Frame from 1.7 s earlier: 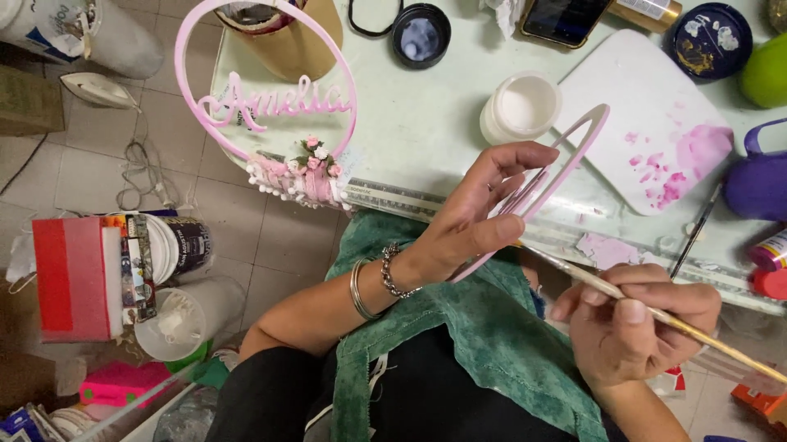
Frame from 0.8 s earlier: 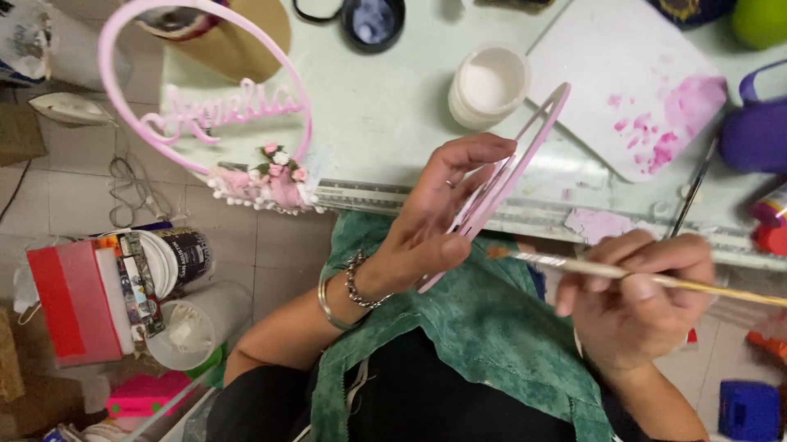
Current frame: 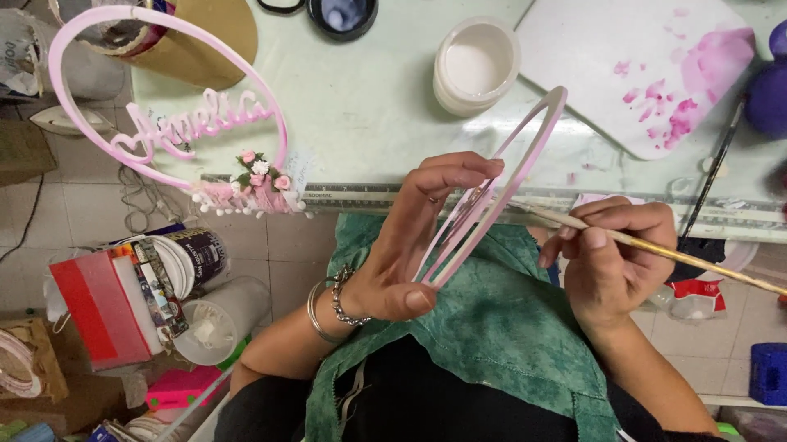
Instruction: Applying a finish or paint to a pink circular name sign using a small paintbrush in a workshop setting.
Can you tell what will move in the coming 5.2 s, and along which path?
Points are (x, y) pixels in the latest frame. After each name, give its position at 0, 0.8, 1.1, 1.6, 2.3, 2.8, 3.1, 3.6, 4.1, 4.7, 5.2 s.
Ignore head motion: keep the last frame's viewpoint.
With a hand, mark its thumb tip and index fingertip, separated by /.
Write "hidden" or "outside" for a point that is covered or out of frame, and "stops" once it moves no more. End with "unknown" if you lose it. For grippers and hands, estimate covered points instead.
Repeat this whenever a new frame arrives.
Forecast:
pink circular Alma name sign: (484, 196) (483, 189) (487, 189) (480, 192) (483, 196) (490, 200) (482, 204) (426, 201) (475, 238) (480, 241) (484, 245)
small wooden-handled paintbrush: (646, 246) (630, 302) (646, 285) (603, 307) (633, 316) (668, 273) (645, 310) (720, 262) (619, 243) (603, 246) (575, 270)
left hand: (433, 293)/(477, 183) (432, 280)/(477, 177) (435, 280)/(479, 175) (430, 272)/(475, 171) (429, 274)/(480, 171) (440, 287)/(482, 164) (438, 290)/(482, 168) (280, 146)/(322, 142) (358, 152)/(377, 151) (363, 153)/(386, 150) (363, 161)/(390, 154)
right hand: (595, 230)/(601, 224) (571, 265)/(561, 260) (603, 259)/(591, 256) (556, 281)/(559, 269) (566, 276)/(567, 270) (620, 238)/(594, 243) (580, 277)/(572, 271) (761, 322)/(735, 269) (601, 228)/(611, 249) (583, 242)/(593, 259) (590, 286)/(538, 262)

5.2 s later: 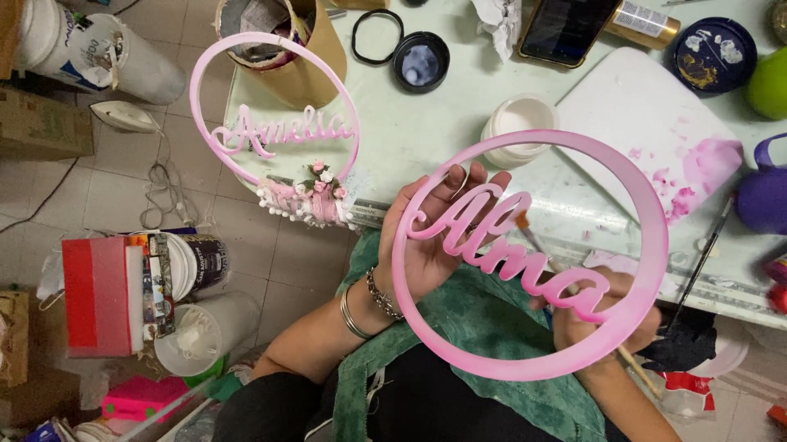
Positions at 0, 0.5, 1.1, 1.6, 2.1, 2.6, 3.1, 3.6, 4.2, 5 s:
pink circular Alma name sign: (526, 260) (530, 251) (528, 251) (528, 234) (532, 230) (531, 225) (532, 221) (530, 221) (527, 216) (521, 214)
small wooden-handled paintbrush: (590, 309) (576, 318) (585, 290) (579, 308) (585, 300) (584, 309) (553, 320) (587, 327) (606, 330) (614, 331)
left hand: (436, 179)/(461, 175) (438, 177)/(461, 173) (444, 177)/(462, 170) (442, 180)/(459, 166) (434, 177)/(460, 167) (433, 174)/(456, 168) (431, 174)/(459, 168) (429, 174)/(454, 165) (425, 174)/(450, 165) (423, 174)/(448, 167)
right hand: (603, 323)/(556, 300) (553, 304)/(561, 296) (565, 288)/(551, 294) (571, 321)/(559, 310) (573, 312)/(580, 285) (595, 314)/(570, 328) (552, 319)/(520, 303) (586, 324)/(549, 294) (613, 321)/(614, 343) (609, 342)/(624, 342)

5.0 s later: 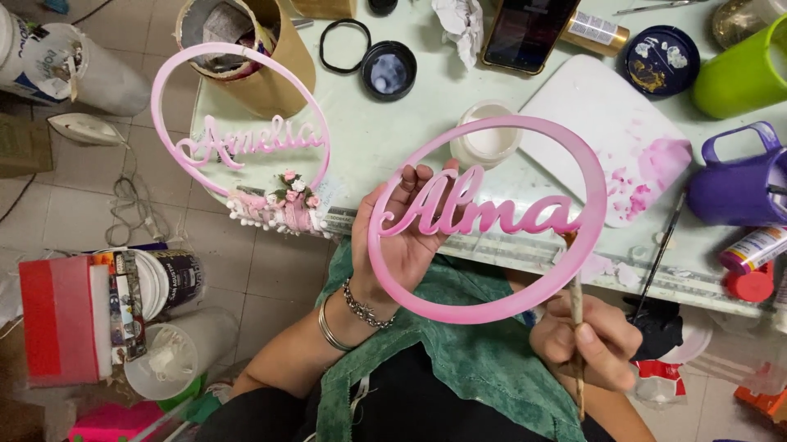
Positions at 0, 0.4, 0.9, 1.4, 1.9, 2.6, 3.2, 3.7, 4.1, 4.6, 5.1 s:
pink circular Alma name sign: (484, 217) (482, 216) (440, 208) (470, 209) (494, 203) (511, 194) (520, 189) (521, 186) (511, 194) (510, 198) (492, 217)
small wooden-handled paintbrush: (577, 325) (573, 324) (678, 346) (604, 271) (583, 271) (583, 268) (569, 272) (586, 277) (570, 289) (579, 294) (584, 308)
left hand: (389, 182)/(412, 174) (389, 183)/(410, 173) (328, 204)/(362, 196) (382, 239)/(421, 220) (437, 250)/(469, 239) (458, 249)/(490, 243) (469, 252)/(501, 240) (468, 250)/(498, 237) (469, 257)/(502, 239) (461, 267)/(499, 254) (437, 297)/(482, 278)
right hand: (573, 336)/(587, 335) (578, 317)/(585, 332) (680, 328)/(692, 334) (584, 249)/(583, 239) (560, 241)/(557, 239) (566, 244)/(566, 245) (555, 249)/(555, 245) (563, 250)/(553, 255) (538, 259)/(538, 262) (535, 270)/(532, 269) (545, 280)/(551, 278)

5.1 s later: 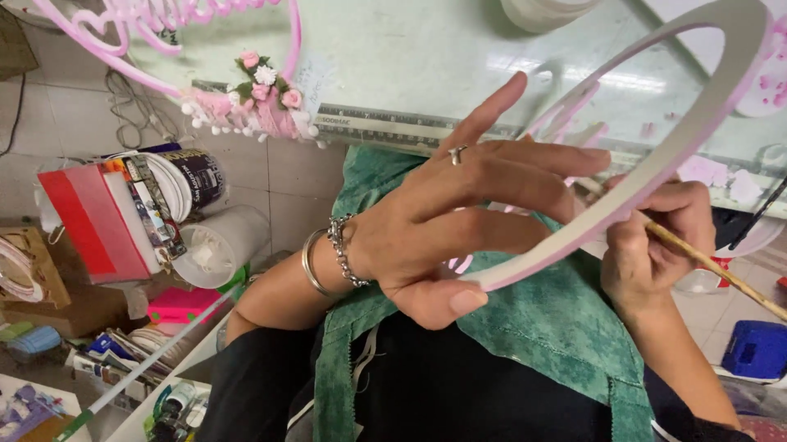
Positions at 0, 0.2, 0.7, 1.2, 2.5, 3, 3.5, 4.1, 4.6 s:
pink circular Alma name sign: (590, 141) (576, 160) (502, 168) (395, 92) (410, 69) (449, 68) (443, 59) (461, 64) (472, 76)
small wooden-handled paintbrush: (682, 248) (666, 254) (751, 233) (702, 40) (703, 21) (707, 77) (696, 158) (605, 153) (597, 172)
left hand: (475, 292)/(552, 246) (454, 309)/(535, 274) (370, 313)/(431, 286) (386, 274)/(419, 241) (392, 241)/(419, 221) (371, 244)/(378, 173) (374, 235)/(389, 216) (375, 244)/(393, 226) (384, 246)/(400, 225)
right hand: (629, 207)/(635, 202) (583, 227)/(584, 224) outside/(780, 238) outside outside (669, 23)/(646, 58) (704, 181)/(715, 150) (549, 141)/(548, 135) (531, 165)/(535, 164)

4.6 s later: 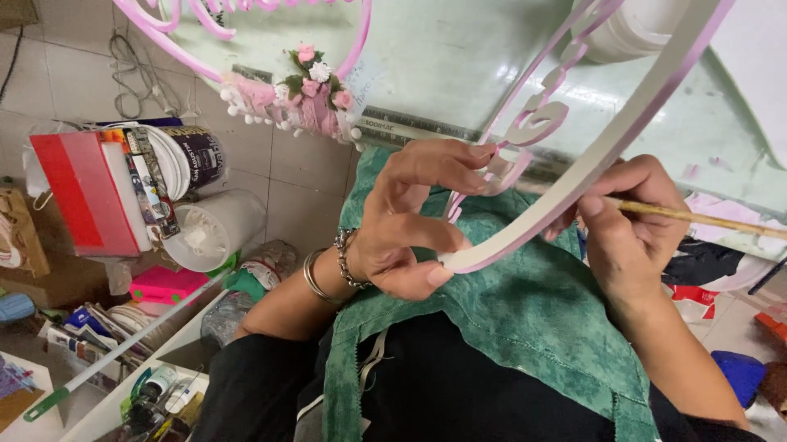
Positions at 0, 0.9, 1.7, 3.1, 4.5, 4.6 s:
pink circular Alma name sign: (566, 104) (525, 98) (471, 101) (543, 213) (570, 230) (579, 245)
small wooden-handled paintbrush: (658, 211) (647, 230) (588, 303) (619, 268) (645, 318) (660, 314)
left hand: (445, 267)/(461, 246) (418, 256)/(447, 233) (345, 197)/(358, 177) (432, 148)/(488, 154) (475, 234)/(492, 160) (469, 244)/(485, 183)
right hand: (588, 195)/(589, 194) (623, 224)/(595, 230) (523, 279)/(515, 293) (586, 260)/(585, 240) (589, 252)/(563, 281) (592, 274)/(559, 260)

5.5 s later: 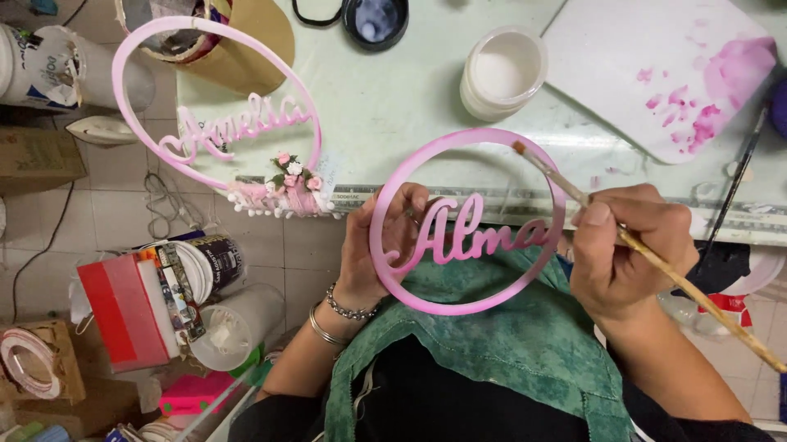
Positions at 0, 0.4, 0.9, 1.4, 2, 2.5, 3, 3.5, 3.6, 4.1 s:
pink circular Alma name sign: (467, 226) (438, 230) (419, 202) (424, 194) (427, 192) (427, 189) (424, 187) (416, 201) (413, 206) (396, 234)
small wooden-handled paintbrush: (646, 254) (654, 228) (593, 214) (628, 232) (587, 242) (605, 256) (613, 300) (589, 341) (578, 352) (538, 365)
left hand: (373, 202)/(415, 214) (367, 263)/(361, 230) (320, 192)/(365, 203) (332, 180)/(348, 210) (333, 172)/(353, 205) (334, 175)/(353, 203) (350, 184)/(350, 197) (325, 191)/(349, 210) (324, 196)/(347, 215) (344, 263)/(337, 237)
right hand: (603, 206)/(610, 211) (618, 194)/(623, 204) (560, 192)/(559, 182) (581, 203)/(575, 224) (552, 204)/(540, 213) (563, 222)/(559, 227) (567, 267)/(558, 280) (554, 294)/(552, 300) (543, 308)/(539, 313) (497, 351)/(488, 347)

